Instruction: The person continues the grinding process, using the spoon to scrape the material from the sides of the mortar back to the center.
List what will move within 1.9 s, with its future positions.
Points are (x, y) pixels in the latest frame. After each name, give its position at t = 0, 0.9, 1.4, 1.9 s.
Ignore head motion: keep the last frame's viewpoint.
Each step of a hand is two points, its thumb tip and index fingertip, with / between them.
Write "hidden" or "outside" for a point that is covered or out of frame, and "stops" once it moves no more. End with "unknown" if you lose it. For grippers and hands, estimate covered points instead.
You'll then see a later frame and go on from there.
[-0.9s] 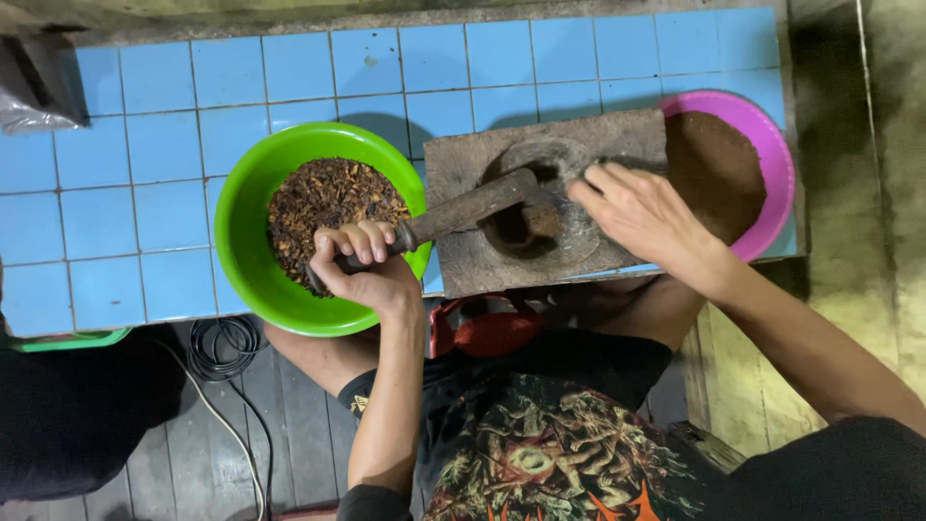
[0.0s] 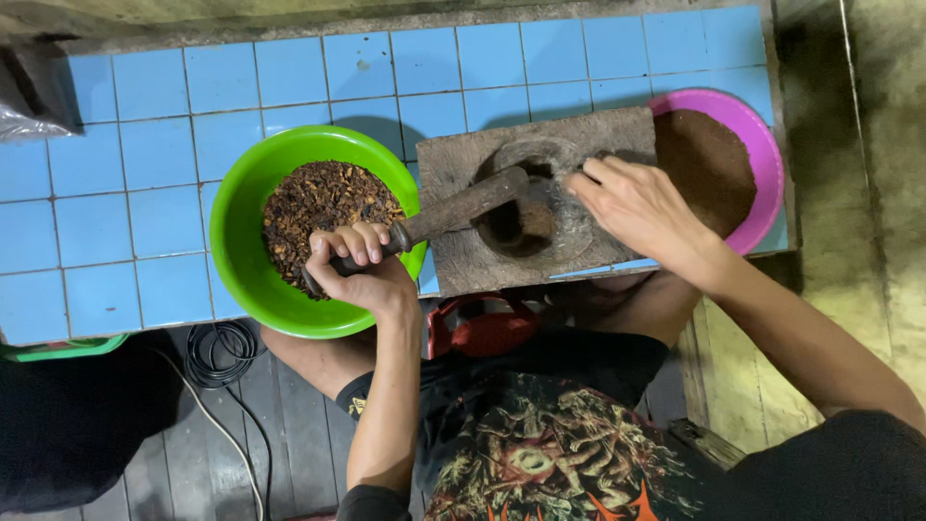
metal spoon: (553, 179) (551, 227) (572, 192) (552, 236)
right hand: (580, 192)/(585, 194) (586, 241)/(581, 238) (593, 207)/(601, 214) (569, 244)/(582, 250)

